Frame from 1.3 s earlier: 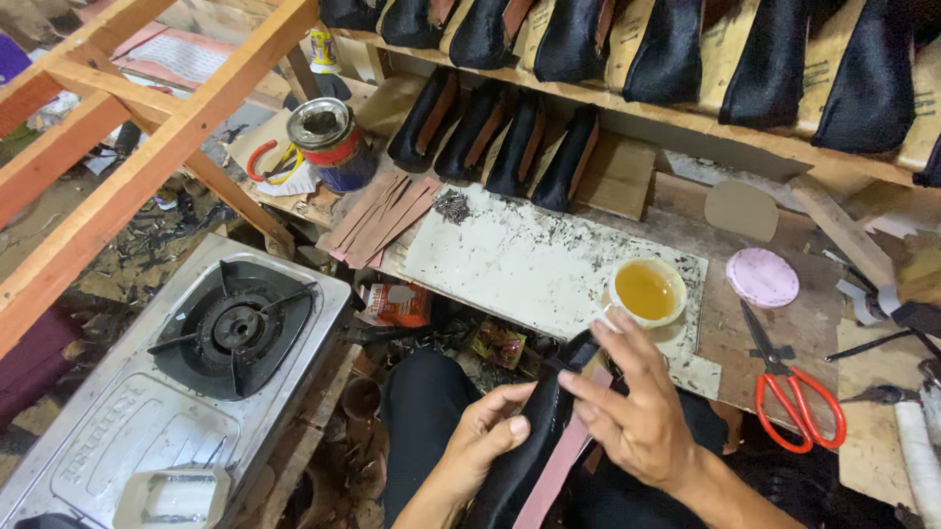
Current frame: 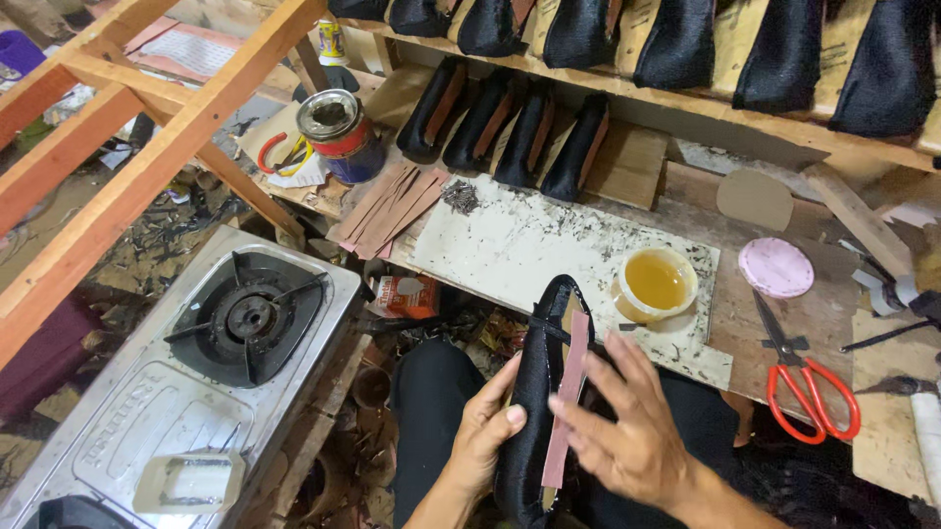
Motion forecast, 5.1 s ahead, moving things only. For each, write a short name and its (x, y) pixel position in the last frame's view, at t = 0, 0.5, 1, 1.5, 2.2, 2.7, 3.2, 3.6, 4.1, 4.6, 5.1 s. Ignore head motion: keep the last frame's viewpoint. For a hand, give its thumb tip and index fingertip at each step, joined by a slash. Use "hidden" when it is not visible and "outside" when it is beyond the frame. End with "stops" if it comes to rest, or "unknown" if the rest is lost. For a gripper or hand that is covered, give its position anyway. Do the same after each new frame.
black shoe on a last with a pink strip on its sole: (547, 400) (560, 415) (530, 394) (541, 375) (538, 365) (529, 360) (548, 358) (558, 369) (565, 386) (556, 380) (564, 392)
left hand: (520, 411)/(530, 354) (528, 433)/(547, 376) (498, 400)/(511, 349) (511, 386)/(519, 330) (506, 369)/(516, 324) (495, 364)/(510, 317) (520, 364)/(528, 317) (530, 368)/(546, 329) (533, 371)/(569, 340) (530, 368)/(556, 336) (539, 372)/(562, 344)
right hand: (570, 435)/(553, 405) (593, 396)/(577, 370) (636, 314)/(657, 288) (567, 464)/(549, 422) (583, 418)/(577, 369) (651, 296)/(661, 294) (556, 454)/(536, 416) (556, 472)/(531, 443) (551, 484)/(527, 458) (560, 472)/(542, 444) (554, 482)/(533, 461)

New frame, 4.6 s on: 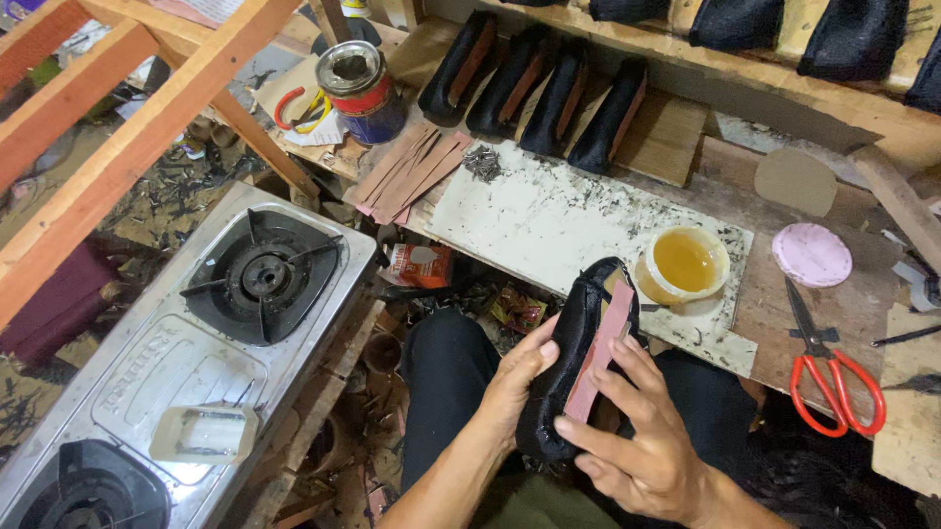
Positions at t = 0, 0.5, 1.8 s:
black shoe on a last with a pink strip on its sole: (579, 360) (585, 373) (560, 344)
left hand: (554, 346)/(581, 315) (561, 351)/(585, 324) (537, 344)/(543, 298)
right hand: (581, 454)/(564, 425) (574, 463)/(554, 442) (571, 457)/(557, 421)

